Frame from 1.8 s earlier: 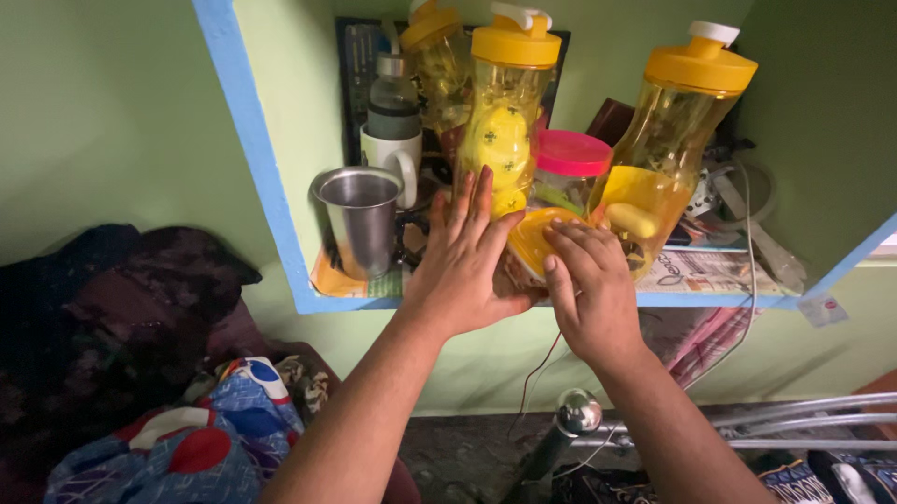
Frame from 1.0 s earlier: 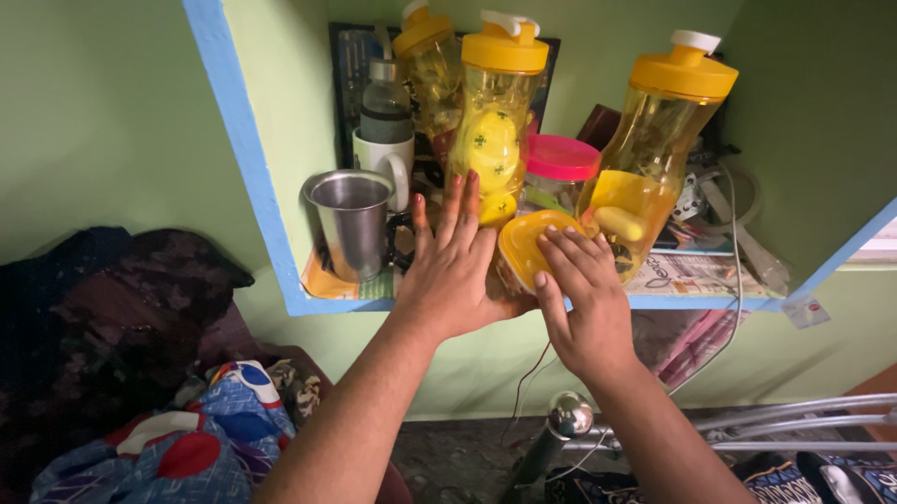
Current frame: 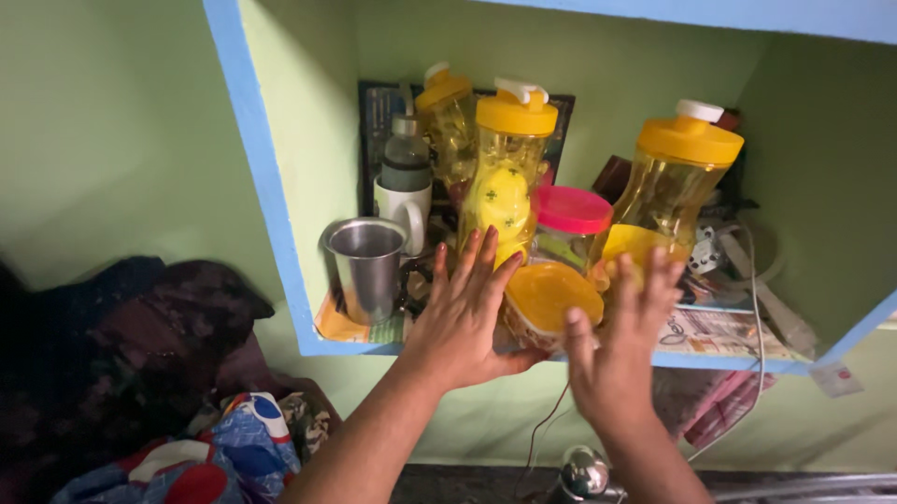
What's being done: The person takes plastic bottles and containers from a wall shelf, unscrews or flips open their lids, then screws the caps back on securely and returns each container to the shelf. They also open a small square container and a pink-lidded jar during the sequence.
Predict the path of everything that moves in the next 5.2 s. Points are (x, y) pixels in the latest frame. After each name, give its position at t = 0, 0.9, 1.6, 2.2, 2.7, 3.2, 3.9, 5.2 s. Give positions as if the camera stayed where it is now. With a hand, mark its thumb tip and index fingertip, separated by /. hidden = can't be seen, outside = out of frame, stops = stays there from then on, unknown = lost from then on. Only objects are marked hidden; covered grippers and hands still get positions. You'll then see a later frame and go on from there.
clear yellow plastic bottle: (655, 224) (655, 229) (597, 387) (439, 503) (409, 500) (417, 459) (417, 475) (430, 460)
yellow bottle cap with white flip top: (691, 139) (690, 140) (567, 255) (424, 437) (411, 439) (428, 436) (421, 434) (424, 404)
left hand: (542, 362)/(510, 252) (515, 315)/(495, 250) (600, 412)/(544, 267) outside/(435, 387) outside/(427, 382) outside/(446, 373) outside/(457, 366) (484, 488)/(444, 341)
right hand: (572, 309)/(626, 256) (616, 266)/(696, 209) (597, 485)/(610, 308) (485, 488)/(502, 328) (411, 470)/(434, 385) (420, 477)/(447, 407) outside/(437, 429) (475, 451)/(464, 361)

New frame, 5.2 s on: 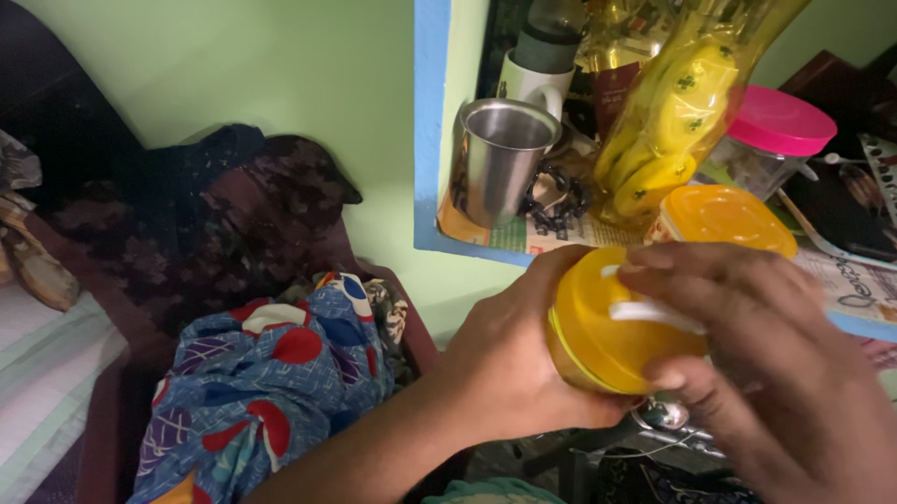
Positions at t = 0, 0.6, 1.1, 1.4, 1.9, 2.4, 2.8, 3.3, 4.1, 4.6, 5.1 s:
clear yellow plastic bottle: (575, 371) (577, 382) (576, 375) (583, 379) (583, 377) (588, 376) (584, 376) (586, 379) (587, 386) stops
yellow bottle cap with white flip top: (628, 319) (627, 334) (620, 324) (627, 322) (625, 326) (628, 326) (631, 326) (634, 331) stops
left hand: (629, 408)/(602, 253) (634, 422)/(615, 278) (633, 407)/(595, 258) (636, 407)/(597, 261) (639, 412)/(604, 272) (637, 412)/(599, 264) (636, 412)/(603, 266) (641, 417)/(608, 275) (639, 428)/(616, 278) (646, 423)/(613, 271) (650, 427)/(611, 273)
right hand: (650, 375)/(647, 279) (593, 358)/(634, 338) (647, 335)/(653, 261) (677, 358)/(652, 283) (691, 360)/(619, 331) (660, 357)/(660, 295) (685, 349)/(683, 289) (714, 362)/(664, 288) (651, 359)/(661, 318) (662, 350)/(683, 260) (702, 359)/(679, 279)

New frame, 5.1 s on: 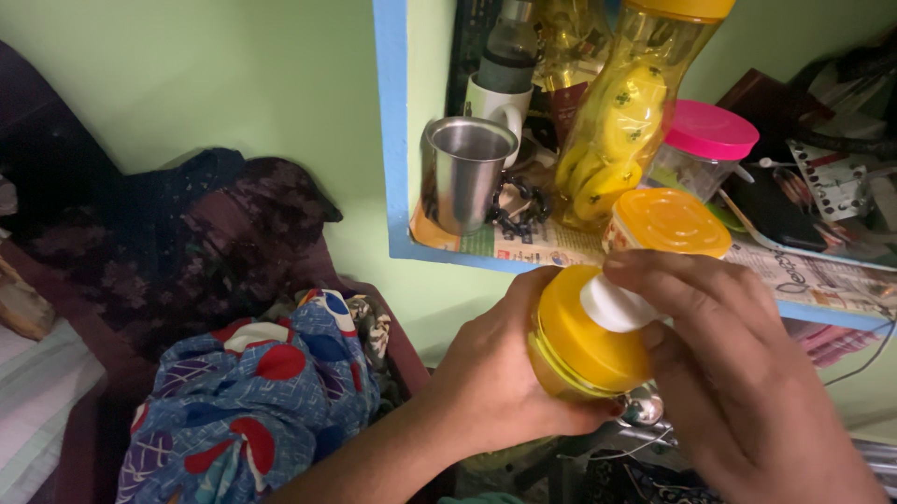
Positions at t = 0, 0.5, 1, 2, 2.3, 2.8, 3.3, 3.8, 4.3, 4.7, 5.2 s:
clear yellow plastic bottle: (561, 381) (565, 380) (568, 378) (572, 363) (572, 356) (583, 355) (600, 350) (663, 340) (807, 283) outside outside
yellow bottle cap with white flip top: (600, 325) (606, 327) (608, 322) (626, 312) (634, 323) (777, 282) (748, 277) (649, 247) stops
left hand: (614, 417)/(571, 274) (615, 412)/(573, 277) (617, 416)/(573, 274) (625, 407)/(573, 254) (617, 407)/(567, 253) (618, 401)/(561, 253) (631, 399)/(575, 251) (688, 394)/(629, 236) (877, 353)/(759, 163) (748, 311)/(753, 247) (675, 291)/(717, 259)
right hand: (653, 347)/(626, 274) (594, 362)/(601, 287) (611, 340)/(610, 291) (606, 357)/(635, 267) (609, 396)/(673, 308) (719, 330)/(797, 225) (705, 295)/(745, 236) (725, 302)/(781, 238) (709, 409)/(737, 295) (862, 288)/(830, 282) (820, 239)/outside

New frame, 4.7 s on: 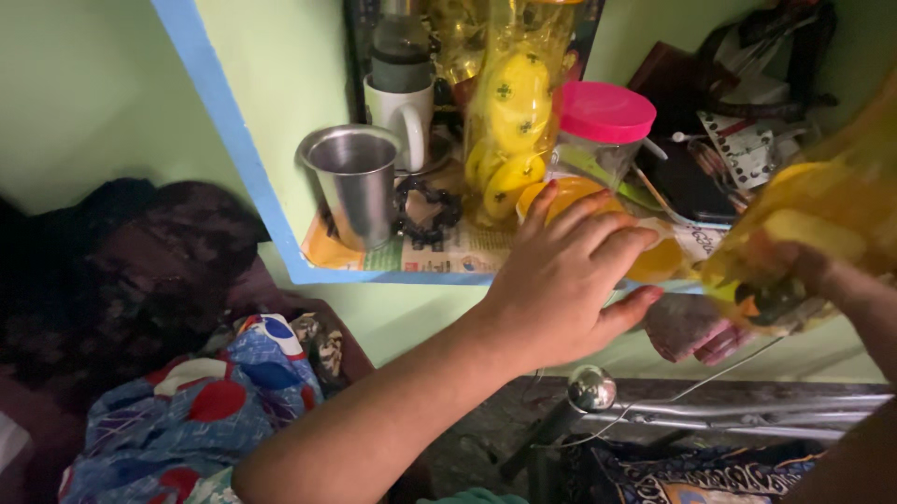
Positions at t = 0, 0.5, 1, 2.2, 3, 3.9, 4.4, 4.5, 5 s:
clear yellow plastic bottle: (820, 217) (787, 156) (729, 136) (667, 142) stops
small white square container with floral print: (528, 252) (521, 248) (517, 244) (498, 269) (482, 293) stops
yellow square lid: (563, 203) (567, 208) (524, 216) (500, 235) (494, 265) (482, 264) (479, 269) stops
left hand: (655, 297)/(651, 231) (593, 282)/(627, 245) (554, 282)/(580, 240) (532, 297)/(458, 187) (534, 316)/(458, 206) (526, 309)/(449, 213) (518, 310)/(458, 222) stops
right hand: (784, 253)/(761, 249) (730, 211)/(861, 155) (666, 203)/(807, 157) (656, 226)/(769, 178) (502, 313)/(507, 251) (496, 304)/(496, 249) (491, 314)/(491, 263) (491, 314)/(491, 265) (491, 307)/(493, 262)

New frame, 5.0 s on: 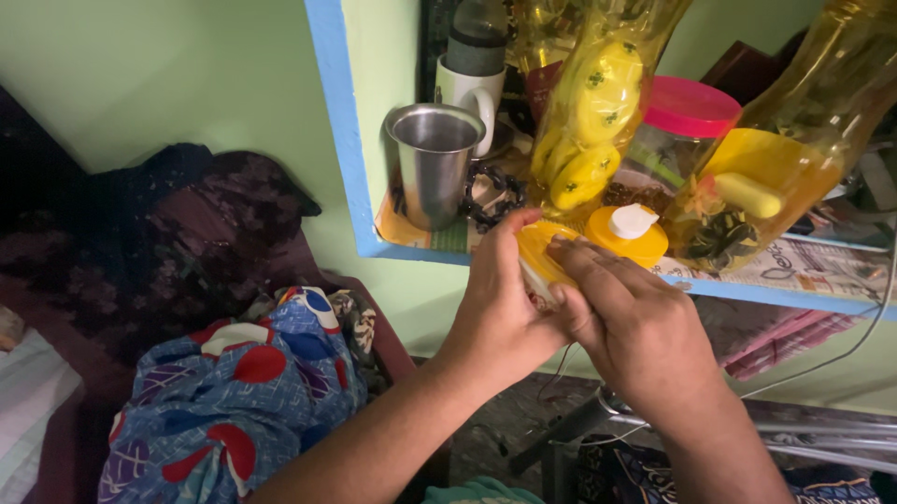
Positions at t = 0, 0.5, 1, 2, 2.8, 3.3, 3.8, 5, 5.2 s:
small white square container with floral print: (541, 284) (544, 281) (545, 256) (528, 212) (518, 206) stops
yellow square lid: (558, 256) (555, 247) (642, 207) (717, 203) (607, 180) (616, 195) (631, 190) (641, 180) (641, 180)
left hand: (581, 303)/(531, 213) (595, 319)/(521, 204) (592, 300)/(511, 203) (560, 249)/(511, 187) (545, 243)/(502, 172) (546, 252)/(511, 181) (541, 253)/(501, 184) (563, 268)/(533, 196) (567, 275)/(552, 203)
right hand: (558, 295)/(564, 250) (573, 276)/(576, 235) (734, 210)/(694, 182) (690, 243)/(796, 183) (578, 224)/(607, 148) (610, 206)/(624, 132) (609, 194)/(659, 137) (688, 195)/(758, 148) (599, 208)/(670, 110)

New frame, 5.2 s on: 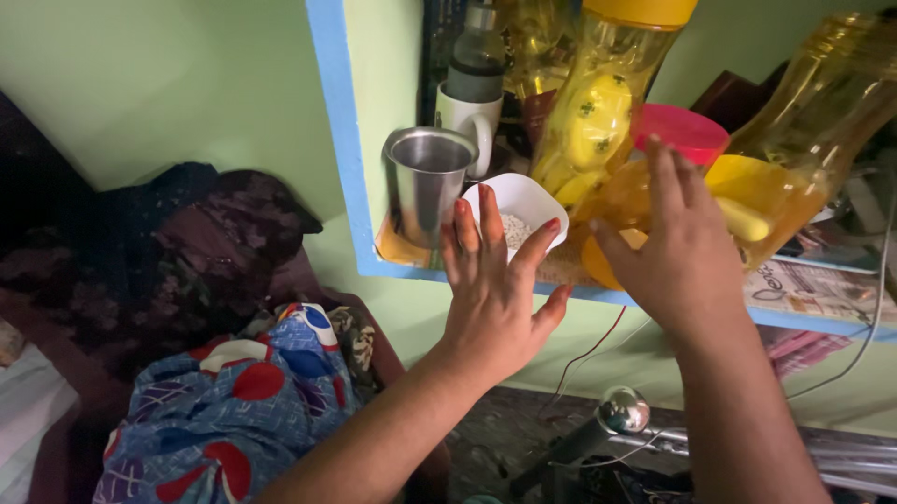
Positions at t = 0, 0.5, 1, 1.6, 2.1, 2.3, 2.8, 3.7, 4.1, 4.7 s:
yellow bottle cap with white flip top: (611, 256) (611, 256) (638, 246) (652, 244) (686, 241) (734, 254) (839, 205) (818, 216) (818, 216) hidden
yellow square lid: (628, 196) (636, 202) (871, 199) (810, 231) (821, 232) stops
left hand: (565, 289)/(549, 218) (607, 316)/(627, 275) (623, 302)/(646, 256) (644, 297)/(639, 244) (658, 286)/(665, 234) (701, 315)/(731, 274) (709, 327)/(737, 265) (640, 276)/(627, 211) (617, 278)/(607, 221) (553, 282)/(553, 222)
right hand: (595, 224)/(662, 131) (645, 207)/(668, 177) (874, 249)/outside (812, 257)/(838, 222) (677, 274)/(701, 232) (666, 307)/(732, 225) (783, 225)/(880, 200) (673, 224)/(854, 213) (688, 223)/(852, 208) (549, 86)/(685, 17)

